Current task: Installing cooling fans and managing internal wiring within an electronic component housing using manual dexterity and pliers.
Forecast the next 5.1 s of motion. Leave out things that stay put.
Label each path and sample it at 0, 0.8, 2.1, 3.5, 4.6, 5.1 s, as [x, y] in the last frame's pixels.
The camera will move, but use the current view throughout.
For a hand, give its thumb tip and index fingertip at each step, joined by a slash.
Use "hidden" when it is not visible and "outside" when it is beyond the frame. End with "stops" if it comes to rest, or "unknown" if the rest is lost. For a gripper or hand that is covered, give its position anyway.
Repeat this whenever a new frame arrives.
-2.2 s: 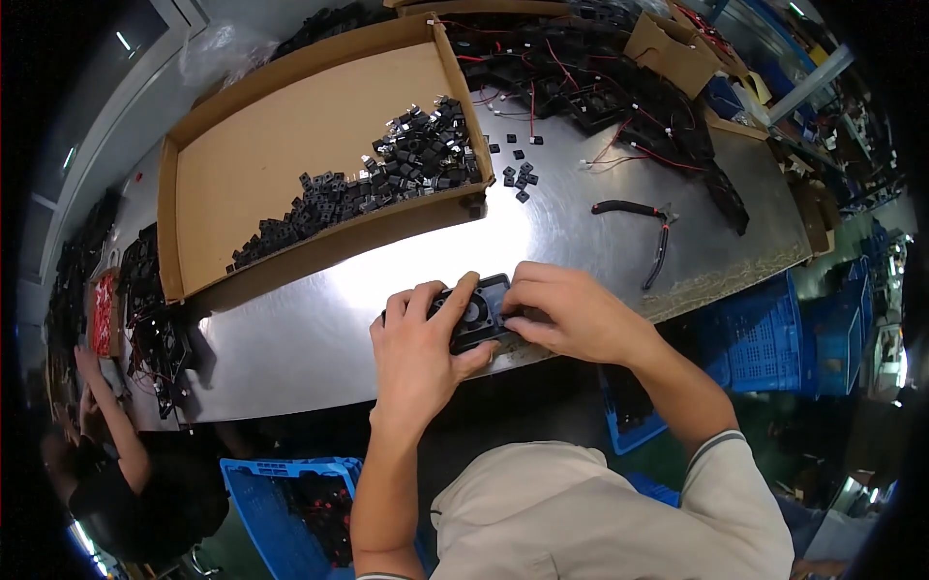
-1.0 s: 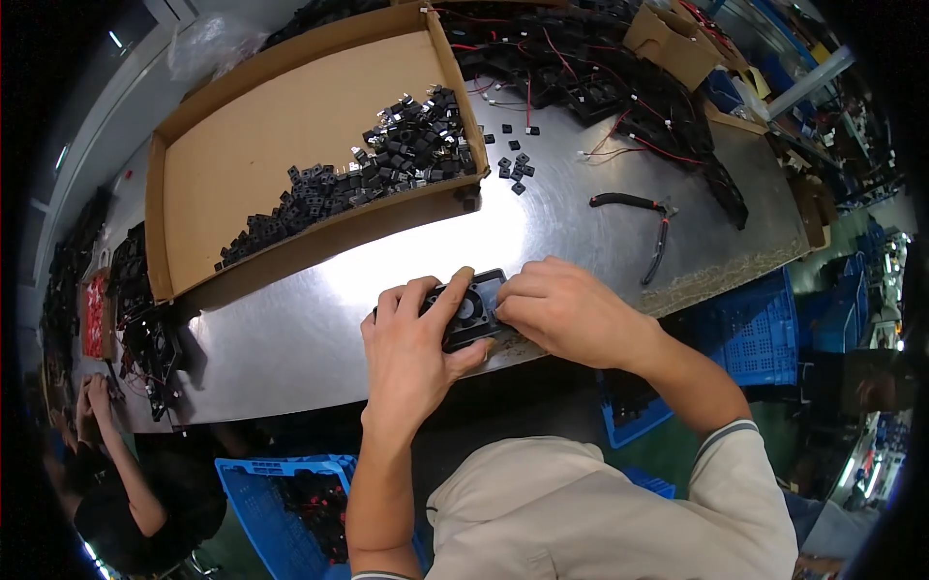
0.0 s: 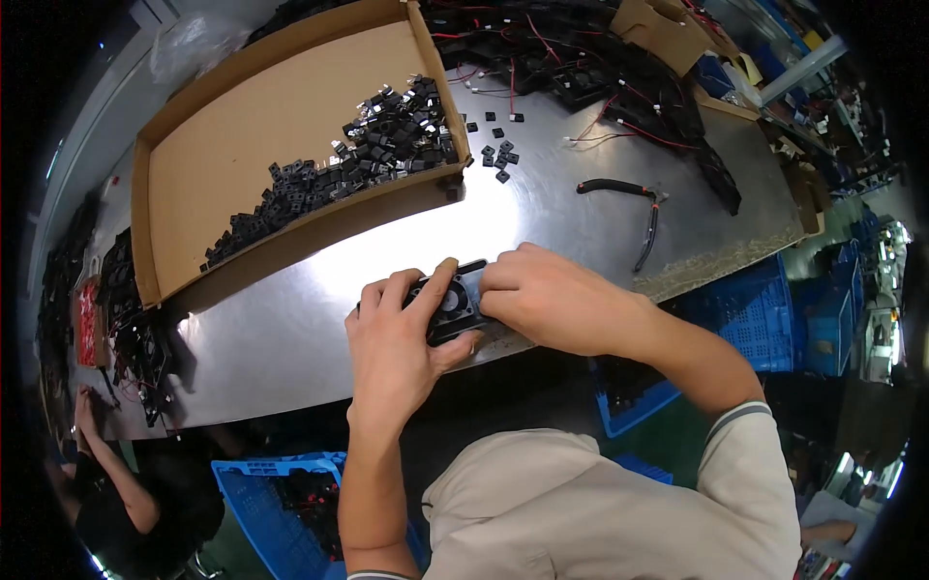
black-handled cutting pliers: [642, 206] [642, 206] [642, 206] [625, 213] [539, 261] [533, 265]
right hand: [504, 320]/[496, 311] [506, 300]/[496, 287] [492, 318]/[488, 306] [603, 293]/[609, 204] [674, 238]/[489, 251] [631, 195]/[484, 256]

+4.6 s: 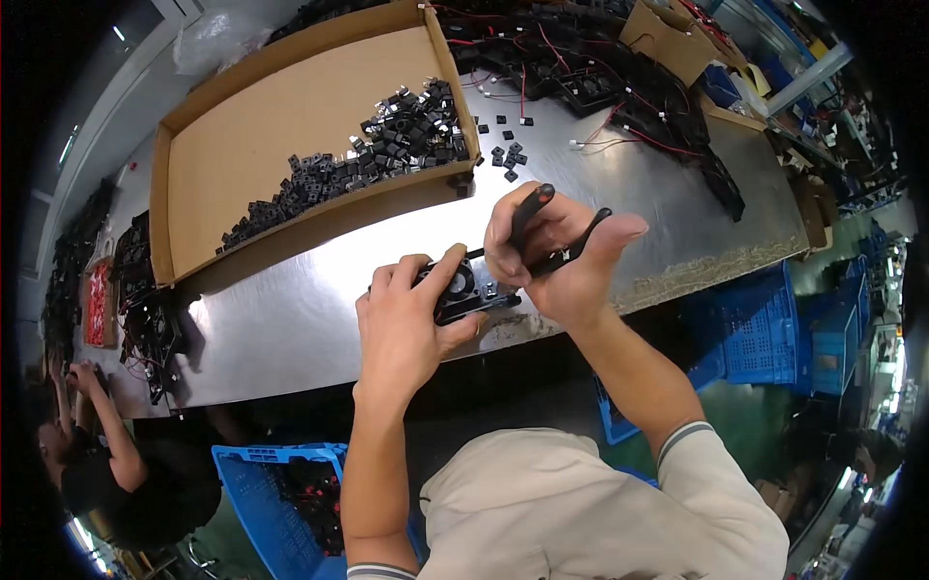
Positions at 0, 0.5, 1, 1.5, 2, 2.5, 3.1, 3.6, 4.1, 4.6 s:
black dual-fan housing: [443, 290] [445, 290] [443, 292] [448, 289] [449, 289] [450, 291] [449, 292] [449, 284] [437, 282] [392, 275]
black-handled cutting pliers: [540, 246] [535, 250] [526, 277] [558, 270] [544, 278] [586, 198] [602, 197] stops
left hand: [467, 318]/[455, 253] [469, 323]/[460, 253] [466, 323]/[463, 252] [468, 324]/[462, 253] [468, 322]/[461, 251] [464, 319]/[458, 251] [458, 324]/[450, 255] [462, 318]/[456, 247] [456, 312]/[424, 247] [400, 291]/[387, 253]
right hand: [666, 225]/[495, 240] [625, 185]/[490, 243] [631, 252]/[486, 278] [664, 246]/[503, 267] [639, 269]/[494, 279] [555, 229]/[562, 168] [512, 299]/[500, 280] [521, 284]/[506, 260] [475, 297]/[469, 239] [428, 284]/[418, 259]

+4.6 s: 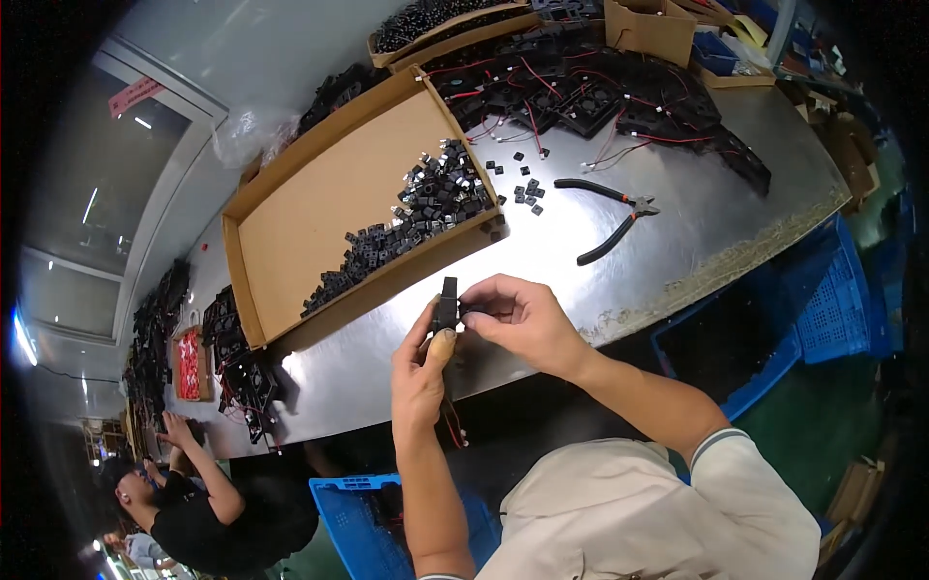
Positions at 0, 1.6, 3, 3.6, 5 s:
black dual-fan housing: [446, 319] [441, 315] [457, 340] stops
small black and silver connector: [464, 309] [472, 296] [500, 345] [499, 354] [533, 353]
left hand: [453, 332]/[441, 300] [445, 297]/[444, 279] [492, 363]/[481, 340] [497, 369]/[488, 349] [528, 365]/[529, 354]
right hand: [470, 323]/[460, 304] [491, 298]/[490, 276] [522, 349]/[506, 331] [521, 356]/[506, 342] [554, 350]/[547, 343]

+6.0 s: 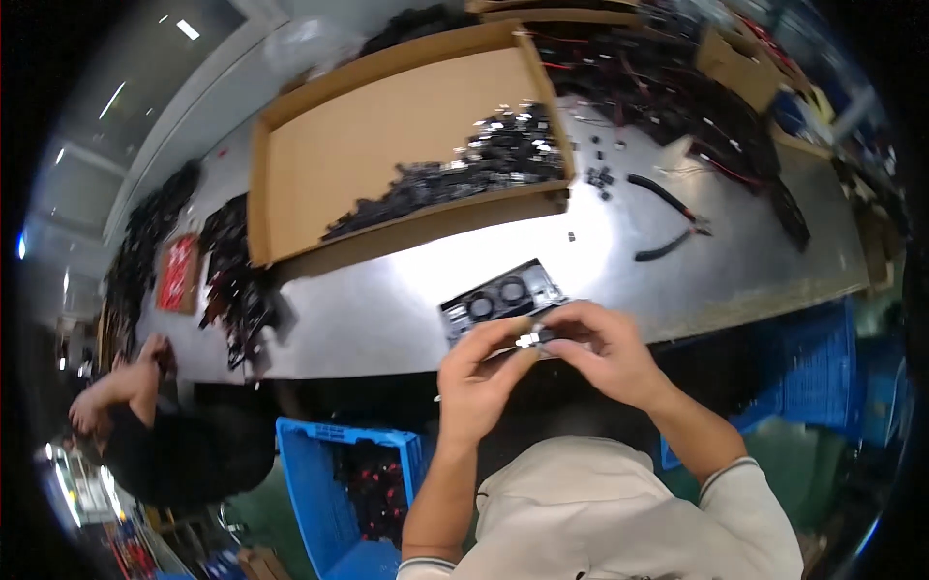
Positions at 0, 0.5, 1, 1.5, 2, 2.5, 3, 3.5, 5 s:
black dual-fan housing: [499, 300] [499, 300] [499, 300] [499, 300] [499, 300] [499, 300] [499, 300] [499, 300] [528, 301]
small black and silver connector: [534, 338] [540, 344] [541, 350] [546, 346] [554, 355] [558, 373] [562, 353] [581, 340] [562, 301]
left hand: [533, 354]/[526, 324] [533, 360]/[531, 334] [533, 365]/[532, 339] [535, 363]/[533, 335] [542, 373]/[540, 345] [549, 387]/[549, 359] [553, 371]/[550, 343] [555, 372]/[538, 331] [542, 340]/[543, 289]
right hand: [557, 344]/[546, 327] [564, 354]/[560, 337] [562, 360]/[561, 345] [567, 356]/[561, 336] [572, 365]/[567, 346] [577, 383]/[572, 361] [582, 367]/[575, 341] [589, 354]/[579, 332] [567, 315]/[558, 295]

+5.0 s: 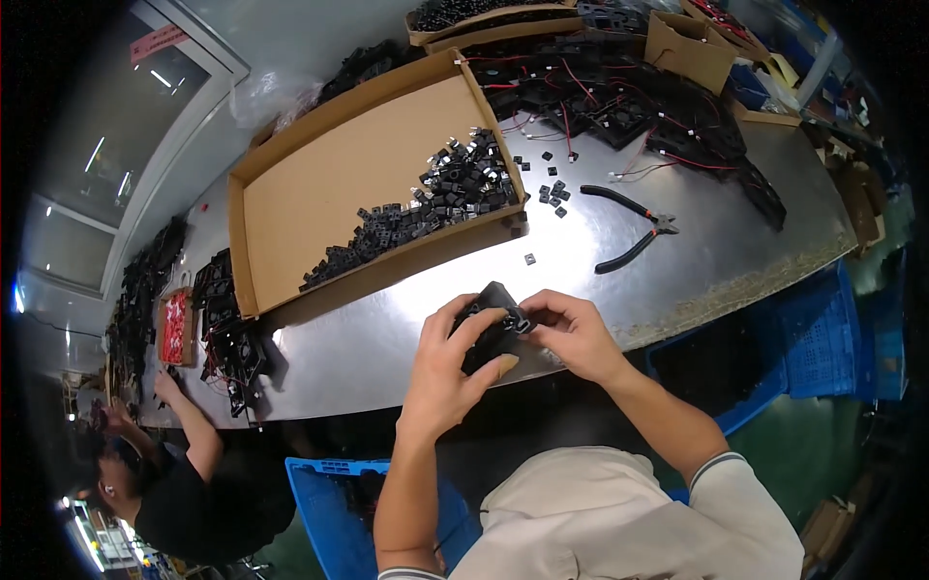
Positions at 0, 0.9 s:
left hand: [504, 363]/[496, 315] [512, 359]/[502, 295]
right hand: [528, 335]/[515, 317] [536, 322]/[535, 314]

